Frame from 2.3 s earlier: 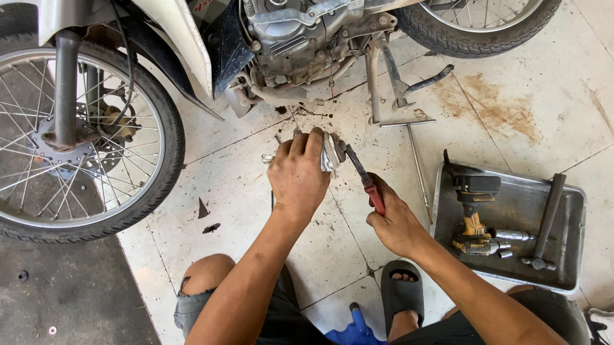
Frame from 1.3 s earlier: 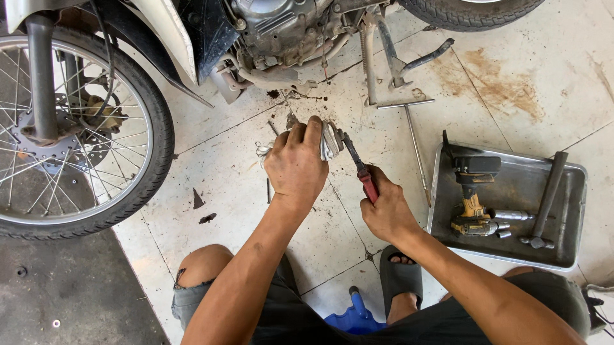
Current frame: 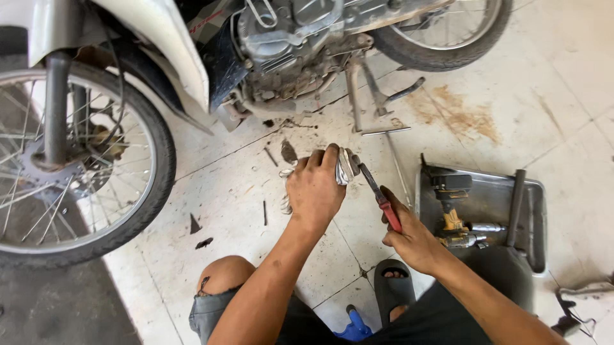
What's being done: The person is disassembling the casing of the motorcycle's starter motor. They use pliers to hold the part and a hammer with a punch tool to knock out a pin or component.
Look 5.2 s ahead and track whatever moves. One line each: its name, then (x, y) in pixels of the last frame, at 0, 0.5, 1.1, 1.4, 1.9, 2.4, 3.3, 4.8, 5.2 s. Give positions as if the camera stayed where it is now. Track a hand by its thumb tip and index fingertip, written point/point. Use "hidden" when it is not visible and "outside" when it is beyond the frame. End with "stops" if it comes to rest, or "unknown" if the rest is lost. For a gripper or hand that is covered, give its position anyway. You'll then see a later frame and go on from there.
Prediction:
starter motor wrapped in a striped rag: (342, 166) (366, 179) (393, 196) (390, 189) (386, 188) (387, 190) (381, 186) (366, 199) (382, 230)
red-handled pliers: (382, 199) (406, 210) (430, 234) (428, 229) (423, 227) (428, 227) (422, 226) (446, 243) (436, 256)
left hand: (336, 183)/(334, 154) (360, 199)/(357, 166) (378, 210)/(383, 184) (376, 201)/(383, 178) (374, 203)/(380, 176) (382, 205)/(382, 175) (377, 208)/(374, 174) (381, 224)/(380, 193) (397, 267)/(401, 228)
right hand: (384, 243)/(381, 196) (406, 260)/(402, 214) (426, 267)/(428, 262) (427, 263)/(425, 245) (423, 262)/(424, 233) (428, 260)/(429, 234) (415, 265)/(420, 227) (472, 286)/(450, 237) (452, 299)/(455, 238)

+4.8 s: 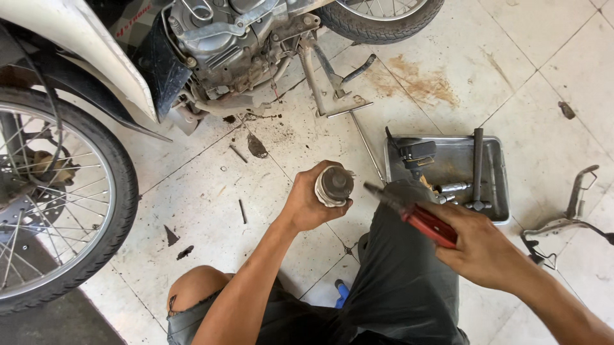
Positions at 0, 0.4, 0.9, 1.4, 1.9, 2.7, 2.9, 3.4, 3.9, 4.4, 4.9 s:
starter motor wrapped in a striped rag: (334, 186) (351, 215) (354, 211) (327, 181) (337, 174) (331, 170) (330, 173) (324, 175) (321, 170) (313, 172) (308, 174)
red-handled pliers: (414, 215) (406, 230) (390, 187) (423, 151) (423, 148) (405, 138) (395, 141) (381, 142) (441, 134) (355, 188) (333, 189)
left hand: (351, 208)/(346, 179) (370, 248)/(369, 210) (375, 240)/(362, 202) (350, 194)/(327, 167) (351, 184)/(334, 157) (342, 177)/(326, 154) (342, 183)/(325, 159) (337, 186)/(321, 163) (337, 190)/(326, 162) (322, 191)/(312, 177) (313, 182)/(303, 167)
right hand: (441, 251)/(418, 208) (423, 267)/(421, 210) (385, 161)/(391, 132) (476, 145)/(490, 101) (470, 150)/(483, 104) (448, 129)/(456, 86) (425, 126)/(432, 98) (406, 134)/(416, 101) (444, 111)/(452, 104) (373, 184)/(370, 193) (333, 204)/(331, 203)

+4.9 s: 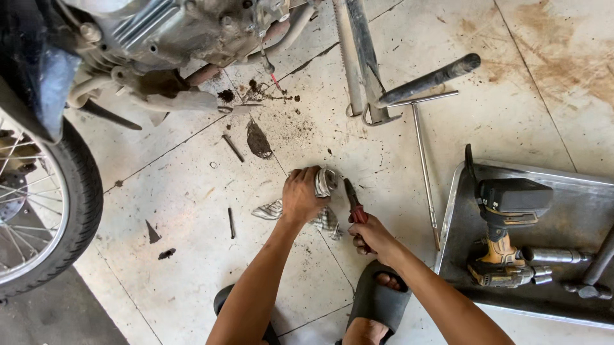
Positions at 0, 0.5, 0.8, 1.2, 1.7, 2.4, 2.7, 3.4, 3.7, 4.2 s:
starter motor wrapped in a striped rag: (323, 184) (329, 177) (333, 179) (347, 200) (349, 214) (351, 216) (351, 213) (354, 215) stops
red-handled pliers: (356, 209) (358, 201) (361, 207) (373, 233) (373, 247) (377, 251) (377, 248) (378, 253) stops
left hand: (328, 197)/(319, 173) (333, 193)/(325, 168) (335, 196)/(330, 172) (348, 218)/(344, 194) (351, 232)/(350, 207) (351, 232)/(351, 208) (351, 229)/(350, 210) (355, 231)/(355, 208) (355, 231)/(355, 209) (351, 235)/(353, 217)
right hand: (350, 232)/(350, 227) (356, 233)/(358, 212) (355, 239)/(357, 225) (367, 265)/(371, 245) (368, 280)/(379, 251) (374, 279)/(383, 256) (375, 273)/(382, 250) (373, 279)/(382, 253) (377, 279)/(383, 255) (378, 281)/(381, 257)

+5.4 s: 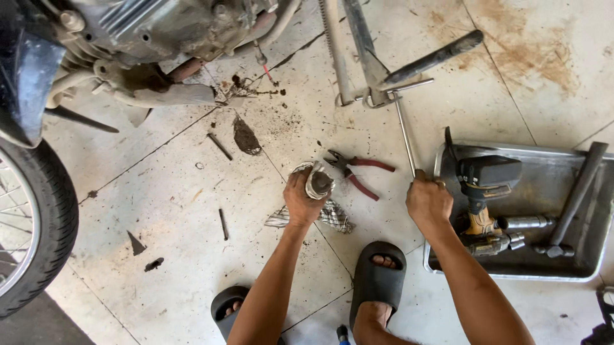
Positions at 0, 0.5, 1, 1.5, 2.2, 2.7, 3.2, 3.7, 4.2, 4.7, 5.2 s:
steel T-handle socket wrench: (407, 144) (408, 215) (391, 243) (385, 241) (406, 248) (397, 245) (395, 235) (394, 237) (377, 219) (377, 221) (376, 215)
right hand: (409, 191)/(419, 186) (426, 275)/(420, 276) (433, 282)/(433, 280) (428, 281)/(428, 278) (432, 283)/(430, 288) (432, 282)/(430, 281) (433, 279)/(433, 271) (434, 281)/(433, 271) (422, 263)/(421, 264) (421, 263)/(423, 255) (421, 260)/(423, 258)

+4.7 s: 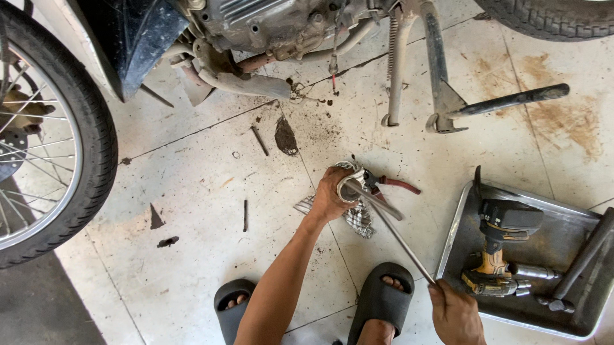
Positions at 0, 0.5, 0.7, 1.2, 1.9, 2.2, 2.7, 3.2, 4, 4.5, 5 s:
starter motor wrapped in a striped rag: (349, 189) (349, 188) (351, 187) (349, 188) (348, 191) (348, 191) (334, 194) (340, 202) (352, 210) (358, 217) (361, 219)
red-handled pliers: (384, 187) (384, 187) (384, 187) (384, 187) (384, 187) (384, 187) (384, 187) (384, 204) (377, 242) (381, 254) (382, 256)
steel T-handle socket wrench: (401, 241) (401, 236) (402, 236) (400, 235) (417, 248) (428, 200) (438, 160) stops
left hand: (357, 202)/(356, 176) (360, 203)/(356, 175) (360, 205)/(356, 174) (361, 205)/(357, 175) (360, 206)/(355, 179) (358, 206)/(354, 176) (350, 209)/(342, 190) (351, 222)/(340, 202) (356, 230)/(347, 208) (355, 235)/(353, 215) (353, 235)/(356, 216)
right hand: (433, 292)/(435, 284) (434, 288)/(434, 287) (434, 289)/(434, 289) (435, 288)/(434, 286) (435, 286)/(432, 287) (427, 243)/(420, 269) (401, 214)/(414, 195) (382, 232)/(384, 219) (374, 266)/(374, 248) (376, 282)/(380, 264) (380, 285)/(385, 249)

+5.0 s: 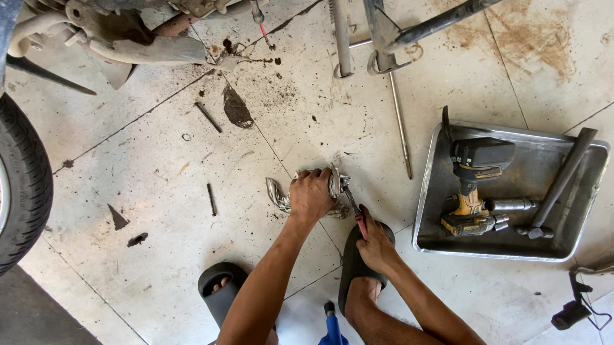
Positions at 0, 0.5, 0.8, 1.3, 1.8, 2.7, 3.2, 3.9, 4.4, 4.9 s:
starter motor wrapped in a striped rag: (334, 183) (338, 187) (340, 188) (339, 190) (338, 191) (339, 192) (324, 178) (288, 313) (266, 270) (385, 264)
red-handled pliers: (359, 217) (362, 223) (363, 223) (364, 221) (364, 223) (363, 223) (381, 219) (386, 224) (373, 251) (400, 279)
left hand: (328, 201)/(328, 181) (334, 204)/(334, 183) (336, 201)/(336, 183) (339, 207)/(335, 188) (342, 211)/(335, 185) (343, 206)/(334, 188) (338, 195)/(328, 174) (309, 302)/(281, 304) (173, 269)/(245, 192) (460, 238)/(467, 221)
right hand: (361, 245)/(362, 209) (362, 253)/(362, 224) (365, 247)/(365, 230) (368, 246)/(367, 224) (363, 251)/(363, 226) (363, 247)/(366, 225) (373, 246)/(369, 234) (363, 258)/(355, 241) (348, 281)/(357, 285) outside/(350, 244)

